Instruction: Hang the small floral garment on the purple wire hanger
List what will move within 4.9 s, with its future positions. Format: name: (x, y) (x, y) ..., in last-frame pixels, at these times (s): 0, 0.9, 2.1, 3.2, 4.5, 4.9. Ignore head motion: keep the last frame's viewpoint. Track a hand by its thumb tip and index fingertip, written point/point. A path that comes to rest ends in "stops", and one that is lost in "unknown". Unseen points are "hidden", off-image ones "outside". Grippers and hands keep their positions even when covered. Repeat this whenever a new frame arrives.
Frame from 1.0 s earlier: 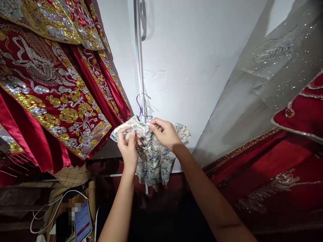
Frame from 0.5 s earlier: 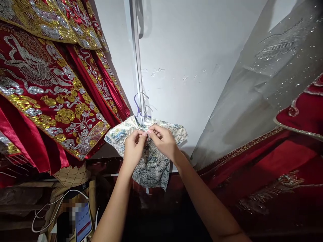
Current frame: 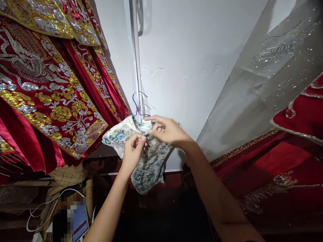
small floral garment: (145, 153) (159, 157) (154, 188) (145, 164) (140, 163) (151, 157)
purple wire hanger: (141, 122) (150, 127) (144, 124) (148, 129) (139, 125) (131, 125)
left hand: (145, 140)/(146, 144) (129, 128)/(130, 124) unknown
right hand: (150, 130)/(146, 126) (201, 152)/(201, 158) (159, 172)/(156, 173) (164, 152)/(157, 143) (170, 129)/(162, 130) (198, 119)/(168, 124)

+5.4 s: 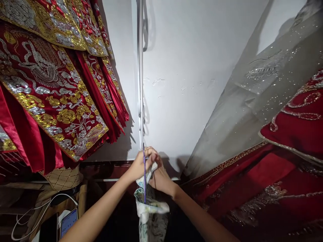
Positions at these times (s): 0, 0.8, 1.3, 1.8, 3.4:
small floral garment: (150, 205) (135, 159) (137, 162) (143, 158) (138, 152)
purple wire hanger: (145, 176) (132, 132) (141, 132) stops
left hand: (156, 155)/(159, 162) (121, 168)/(119, 163) (130, 183)/(130, 178) (143, 187)/(141, 180) (108, 125)/(110, 127)
right hand: (147, 177)/(146, 154) (156, 144)/(158, 121) (143, 166)/(145, 177) (145, 179)/(147, 191) (146, 155)/(144, 163)

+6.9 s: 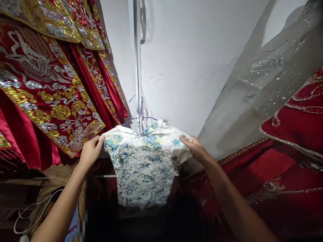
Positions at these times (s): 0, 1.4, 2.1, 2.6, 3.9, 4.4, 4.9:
small floral garment: (144, 165) (110, 191) (140, 161) (143, 157) (137, 155) (134, 153) (141, 155)
purple wire hanger: (143, 130) (104, 171) (135, 131) (136, 125) stops
left hand: (106, 140)/(104, 144) (96, 156)/(96, 156) (139, 165)/(140, 164) (144, 181)/(148, 184) (136, 139)/(132, 134) (141, 145)/(137, 137) (144, 144)/(136, 131)
right hand: (181, 134)/(175, 136) (150, 159)/(151, 166) (174, 131)/(171, 135) (163, 170)/(162, 168) (142, 139)/(137, 136) (150, 126)/(149, 129) (145, 139)/(143, 143)

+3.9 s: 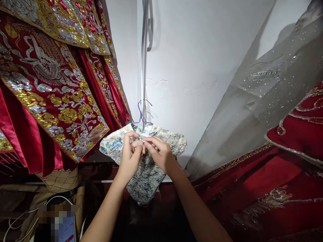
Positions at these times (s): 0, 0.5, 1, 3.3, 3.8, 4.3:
small floral garment: (144, 160) (140, 158) (147, 160) (136, 193) (152, 199) (153, 176)
left hand: (143, 144)/(138, 139) (146, 150)/(142, 141) (150, 149)/(142, 136) (131, 176)/(132, 172) (150, 188)/(155, 178) (135, 181)/(137, 185)
right hand: (149, 144)/(144, 140) (157, 131)/(156, 134) (151, 144)/(149, 148) (158, 170)/(151, 171) (151, 224)/(148, 206) (155, 146)/(152, 137)

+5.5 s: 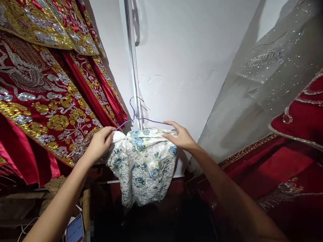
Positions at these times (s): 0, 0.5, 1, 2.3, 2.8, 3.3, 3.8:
small floral garment: (143, 165) (154, 161) (146, 164) (145, 164) (137, 161) (139, 164) (152, 154)
purple wire hanger: (141, 128) (140, 127) (139, 126) (154, 127) (139, 132) stops
right hand: (165, 137)/(164, 122) (178, 128)/(177, 130) unknown

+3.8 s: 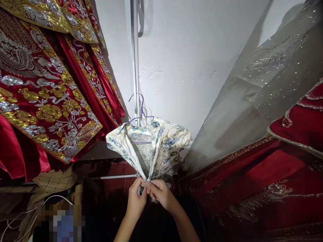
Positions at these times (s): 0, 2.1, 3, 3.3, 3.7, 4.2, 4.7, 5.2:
small floral garment: (148, 151) (157, 194) (137, 177) (144, 165) (149, 160) (150, 167) (134, 179) (110, 198)
purple wire hanger: (142, 129) (142, 129) (142, 129) (155, 127) (149, 128) (140, 129) (127, 144) (102, 174)
left hand: (148, 185)/(148, 188) (159, 177)/(164, 179) (113, 182)/(106, 194) (109, 142)/(115, 137) (116, 135)/(121, 130) (109, 129)/(115, 127) (116, 135)/(123, 130) (94, 174)/(102, 172)
right hand: (146, 182)/(148, 195) (164, 169)/(148, 170) (154, 145)/(154, 148) (165, 144)/(174, 150) (178, 143)/(183, 131) unknown

